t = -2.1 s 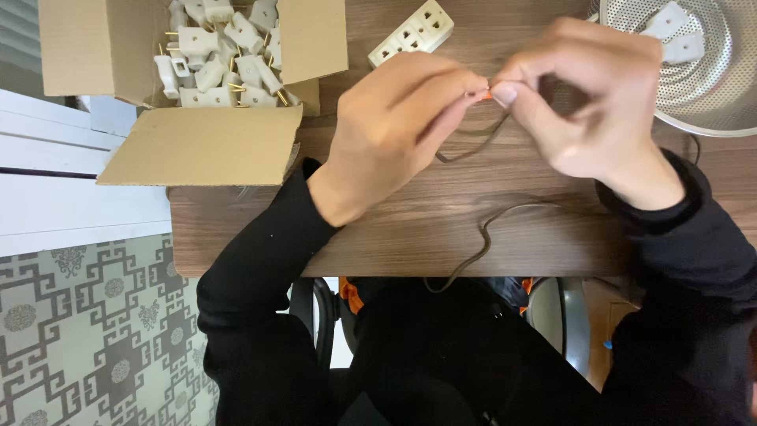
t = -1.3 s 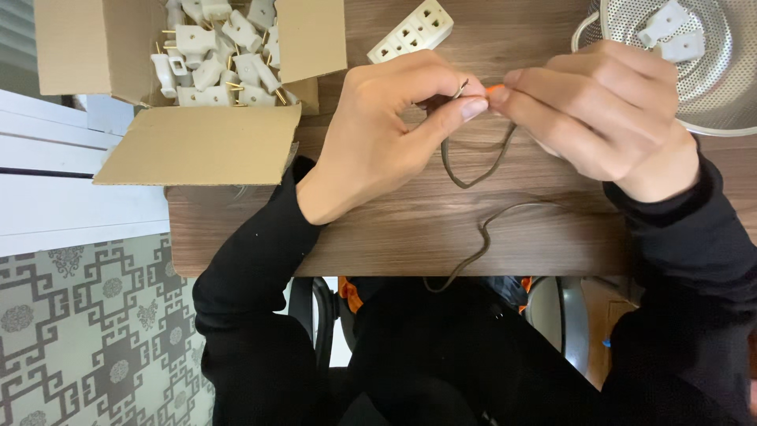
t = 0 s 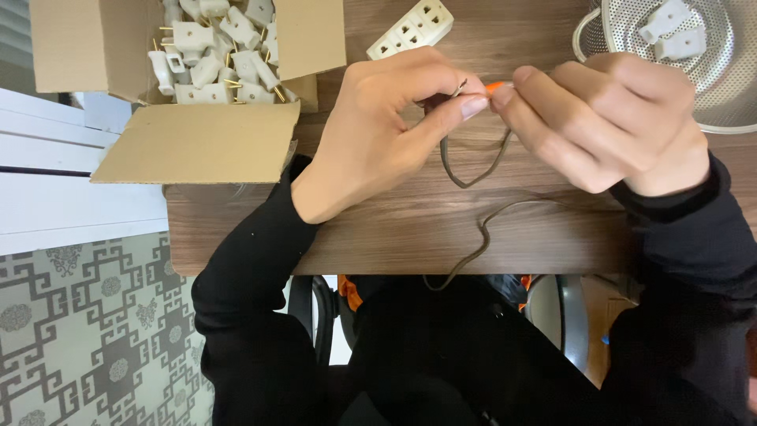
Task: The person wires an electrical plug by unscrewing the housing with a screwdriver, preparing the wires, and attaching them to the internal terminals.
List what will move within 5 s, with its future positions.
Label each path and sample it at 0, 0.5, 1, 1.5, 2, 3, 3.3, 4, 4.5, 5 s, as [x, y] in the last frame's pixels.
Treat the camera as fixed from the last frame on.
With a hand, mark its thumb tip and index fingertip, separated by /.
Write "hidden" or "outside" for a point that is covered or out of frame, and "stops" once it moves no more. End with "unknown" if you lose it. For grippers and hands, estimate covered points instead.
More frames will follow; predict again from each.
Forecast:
brown electrical cord: [492, 168] [488, 150] [494, 163] [491, 159] [494, 155] [495, 158] [495, 158] [496, 162] [492, 152] [487, 155]
left hand: [481, 100]/[484, 103] [473, 80]/[474, 81] [478, 88]/[482, 87] [477, 89]/[476, 82] [484, 86]/[483, 85] [486, 85]/[483, 88] [487, 91]/[486, 89] [483, 91]/[483, 92] [468, 71]/[479, 61] [489, 105]/[499, 108]
right hand: [510, 78]/[502, 86] [497, 67]/[505, 92] [496, 92]/[495, 79] [510, 72]/[500, 81] [514, 59]/[512, 66] [528, 65]/[529, 67] [496, 72]/[505, 83] [505, 66]/[510, 88] [520, 60]/[527, 57] [497, 85]/[499, 88]

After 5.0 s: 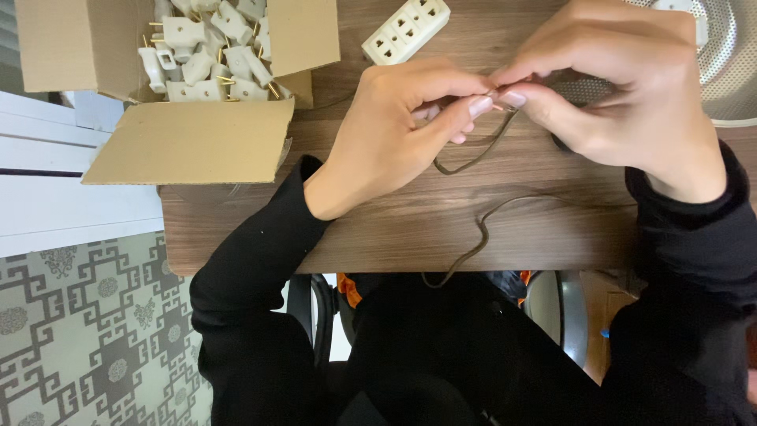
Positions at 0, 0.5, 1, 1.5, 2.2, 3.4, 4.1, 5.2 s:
left hand: [487, 102]/[497, 104] [484, 97]/[493, 91] [464, 94]/[487, 97] [473, 87]/[480, 82] [461, 76]/[472, 87] [467, 81]/[478, 85] [453, 62]/[467, 64] [455, 63]/[464, 55]
right hand: [495, 81]/[497, 83] [496, 53]/[510, 79] [501, 68]/[498, 69] [500, 60]/[517, 87] [503, 70]/[492, 64] [493, 73]/[499, 61] [488, 52]/[496, 68] [489, 53]/[498, 73]

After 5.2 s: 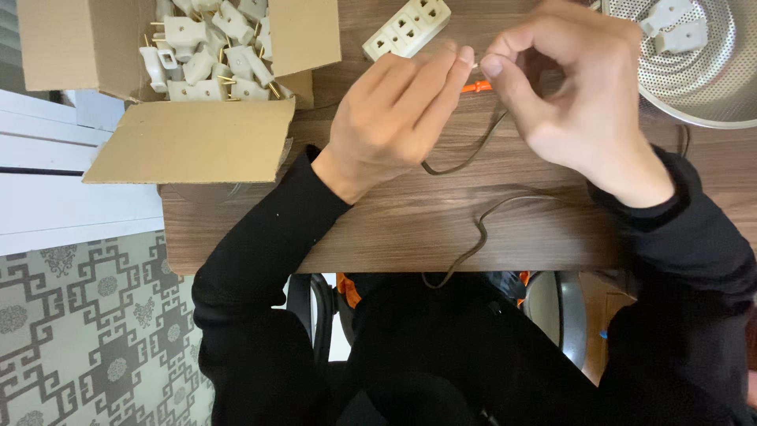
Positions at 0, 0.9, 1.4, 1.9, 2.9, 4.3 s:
brown electrical cord: [472, 159] [472, 159] [470, 159] [458, 161] [531, 187] [543, 187]
left hand: [454, 63]/[463, 55] [447, 55]/[462, 55] [458, 66]/[470, 61] [463, 65]/[471, 63] [388, 133]/[379, 76] [412, 137]/[447, 126]
right hand: [487, 53]/[497, 73] [485, 48]/[495, 76] [483, 43]/[486, 56] [490, 39]/[498, 54] outside [744, 182]/[741, 171]

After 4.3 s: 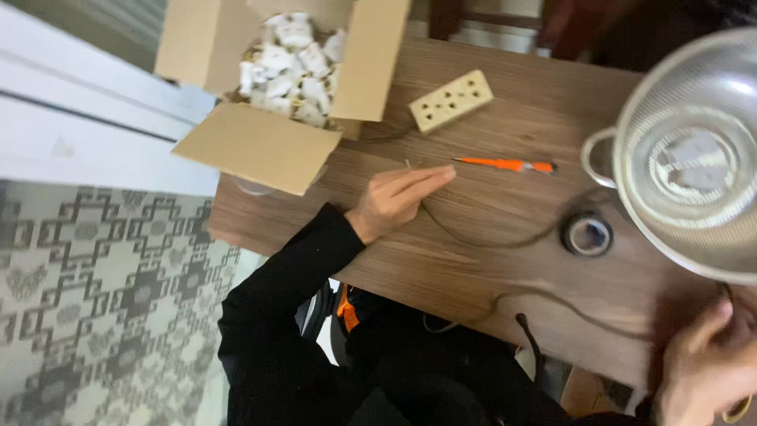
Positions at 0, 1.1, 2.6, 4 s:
orange screwdriver: [509, 164] [509, 164] [491, 151] [519, 160]
white two-pin plug: hidden hidden [436, 164] [456, 170]
left hand: [420, 175]/[450, 175] [301, 30]/[275, 25] [438, 173]/[439, 152] [448, 176]/[454, 164]
right hand: [728, 306]/[732, 295] [724, 283]/[724, 294] [490, 185]/[484, 167] [508, 176]/[520, 159]

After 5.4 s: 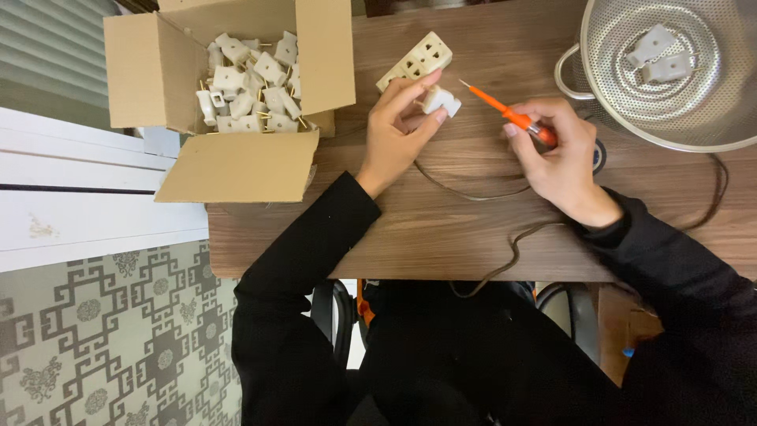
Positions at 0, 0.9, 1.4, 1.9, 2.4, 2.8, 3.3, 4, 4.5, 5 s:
orange screwdriver: [511, 115] [511, 110] [524, 119] [520, 120] [534, 127] [519, 136] [515, 129] [502, 122] [501, 118] [490, 115]
white two-pin plug: [440, 102] [432, 112] [446, 115] [445, 113] [461, 137] [462, 142] stops
left hand: [442, 112]/[437, 72] [443, 120]/[441, 90] [449, 130]/[449, 98] [448, 128]/[436, 83] [462, 154]/[460, 120] [464, 154]/[456, 129] [457, 151]/[457, 124] [463, 151]/[457, 130] stops
right hand: [510, 124]/[519, 114] [515, 118]/[514, 109] [525, 119]/[532, 116] [531, 121]/[540, 114] [544, 130]/[561, 120] [526, 130]/[536, 128] [523, 120]/[536, 119] [500, 109]/[511, 114] [490, 111]/[506, 108] [468, 117]/[494, 109]

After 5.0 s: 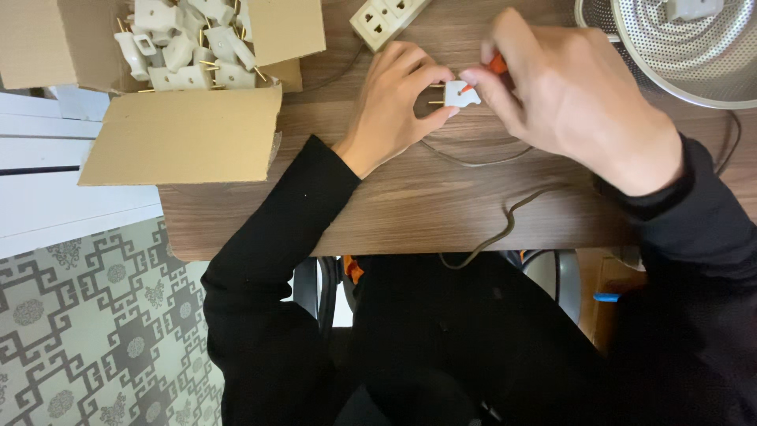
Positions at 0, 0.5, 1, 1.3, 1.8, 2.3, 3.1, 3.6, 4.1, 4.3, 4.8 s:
orange screwdriver: [496, 66] [491, 61] [481, 72] [482, 73] [474, 71] [477, 73] [481, 78] [493, 68] [485, 69] [475, 82] hidden
right hand: [468, 70]/[501, 59] [473, 66]/[496, 55] [471, 70]/[504, 67] [471, 71]/[504, 65] [463, 73]/[499, 72] [462, 76]/[497, 69] [454, 85]/[493, 74] [470, 72]/[509, 58] [468, 71]/[494, 58] [469, 83]/[498, 73] [455, 81]/[499, 82]

